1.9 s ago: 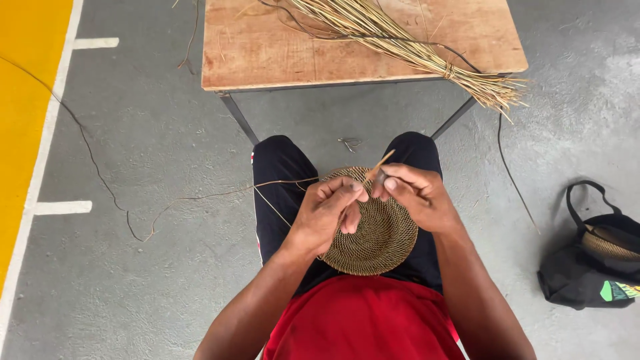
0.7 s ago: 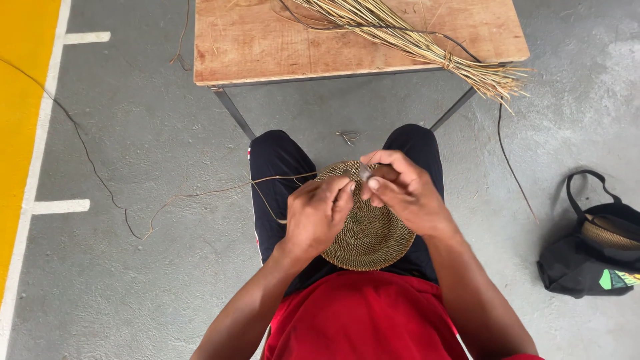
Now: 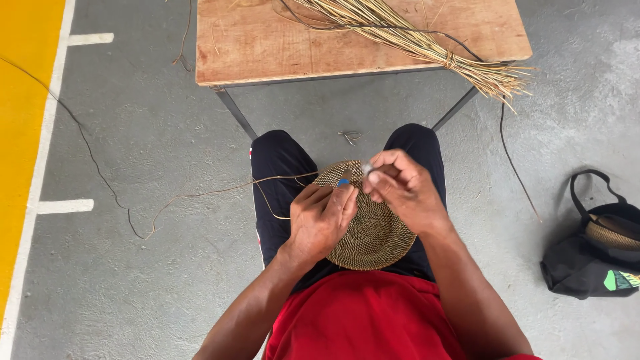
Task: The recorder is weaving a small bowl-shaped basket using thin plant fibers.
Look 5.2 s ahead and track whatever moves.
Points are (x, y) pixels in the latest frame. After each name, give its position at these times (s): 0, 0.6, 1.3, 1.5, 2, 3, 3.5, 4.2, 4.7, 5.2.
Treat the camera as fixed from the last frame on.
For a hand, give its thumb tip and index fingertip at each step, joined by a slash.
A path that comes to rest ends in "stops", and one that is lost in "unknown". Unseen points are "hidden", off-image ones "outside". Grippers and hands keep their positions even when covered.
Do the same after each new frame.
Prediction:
wooden-handled knife: (381, 175) (372, 184) (378, 180) (380, 179) (378, 178) (374, 198) (429, 182) (416, 198) (380, 193) (407, 186)
thin pale fiber strip: (272, 208) (273, 209) (268, 212) (269, 212) (269, 211) (353, 197) (349, 193) (356, 196) (357, 201) (357, 203)
left hand: (356, 193)/(349, 186) (354, 195)/(348, 187) (348, 196)/(341, 188) (351, 197)/(344, 189) (352, 198)/(345, 189) (349, 201)/(346, 206) (337, 205)/(342, 215) (344, 204)/(349, 216) (346, 204)/(353, 219) (343, 208)/(351, 222)
right hand: (371, 176)/(369, 170) (364, 184)/(360, 175) (374, 178)/(366, 165) (370, 178)/(365, 173) (370, 179)/(366, 172) (360, 200)/(358, 196) (421, 150)/(420, 147) (407, 168)/(400, 164) (373, 195)/(370, 178) (405, 179)/(400, 163)

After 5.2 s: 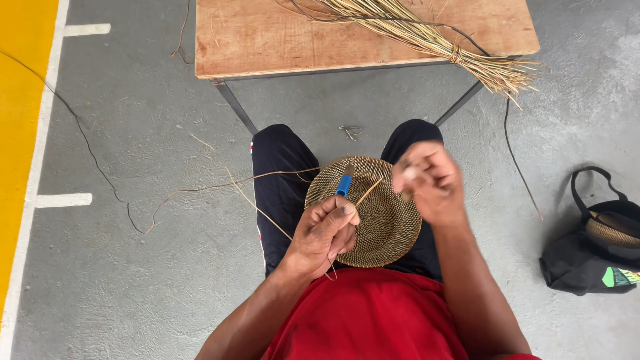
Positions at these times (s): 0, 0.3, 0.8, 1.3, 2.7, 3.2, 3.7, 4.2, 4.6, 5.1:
wooden-handled knife: (410, 185) (380, 186) (374, 187) (368, 194) (361, 167) (354, 74) (364, 55) (372, 38) (394, 36) (394, 36)
thin pale fiber strip: (358, 202) (356, 194) (350, 188) (319, 171) (328, 183) (296, 172) (317, 184) (328, 189) (325, 191) (322, 190)
tied bundle of plant fibers: (416, 32) (416, 32) (416, 32) (416, 32) (416, 32) (416, 32) (437, 30) (454, 29) (442, 41) (439, 39)
long dark vine strand: (433, 24) (433, 24) (433, 24) (433, 24) (433, 24) (433, 24) (438, 21) (442, 19) (397, 33) (411, 34)
left hand: (344, 207)/(352, 221) (348, 203)/(350, 211) (341, 202)/(334, 197) (312, 179)/(315, 184) (315, 188)/(324, 204) (283, 181)/(295, 193) (306, 191)/(314, 203) (319, 197)/(323, 208) (315, 196)/(319, 207) (313, 195)/(317, 205)
right hand: (408, 178)/(403, 162) (379, 186)/(373, 169) (375, 186)/(363, 175) (357, 177)/(346, 154) (350, 175)/(347, 157) (347, 84)/(349, 65) unknown

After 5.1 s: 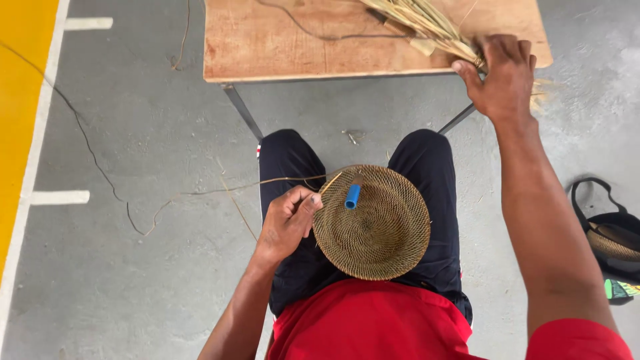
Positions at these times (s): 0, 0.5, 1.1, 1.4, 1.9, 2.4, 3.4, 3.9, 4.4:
woven bowl-shaped basket: (371, 222) (371, 222) (371, 222) (359, 221) (363, 220) (354, 217) (361, 223) (361, 222) (359, 228)
thin pale fiber strip: (324, 190) (325, 181) (377, 168) (398, 147) (375, 126) (279, 193) (396, 111) (368, 126) (368, 150)
tied bundle of plant fibers: (450, 42) (447, 13) (474, 34) stops
blue-handled awl: (354, 192) (354, 192) (354, 192) (354, 192) (354, 205) (363, 235) stops
long dark vine strand: (420, 37) (435, 23) (462, 9) stops
left hand: (315, 195)/(319, 206) (319, 189)/(323, 199) (349, 172)/(338, 162) (341, 163)/(339, 160) (351, 162)/(352, 158) (344, 159)/(337, 157) (352, 178)/(350, 170) (352, 178)/(349, 171) (332, 181)/(325, 180)
right hand: (463, 63)/(491, 35) (462, 46)/(482, 15) (389, 185)/(383, 185) (396, 186)/(389, 183) (363, 183)/(357, 181) (357, 206)/(353, 200) (373, 152)/(372, 152) (364, 164)/(364, 164) (371, 182)/(356, 175)

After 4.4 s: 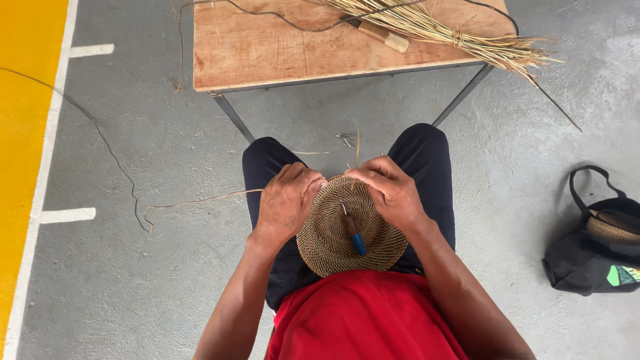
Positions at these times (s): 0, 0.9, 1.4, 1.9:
left hand: (323, 180)/(317, 180) (332, 178)/(323, 168) (340, 177)/(332, 177) (343, 176)/(339, 171)
right hand: (363, 180)/(348, 173) (360, 170)/(362, 152) (361, 171)/(365, 168) (352, 172)/(356, 165)

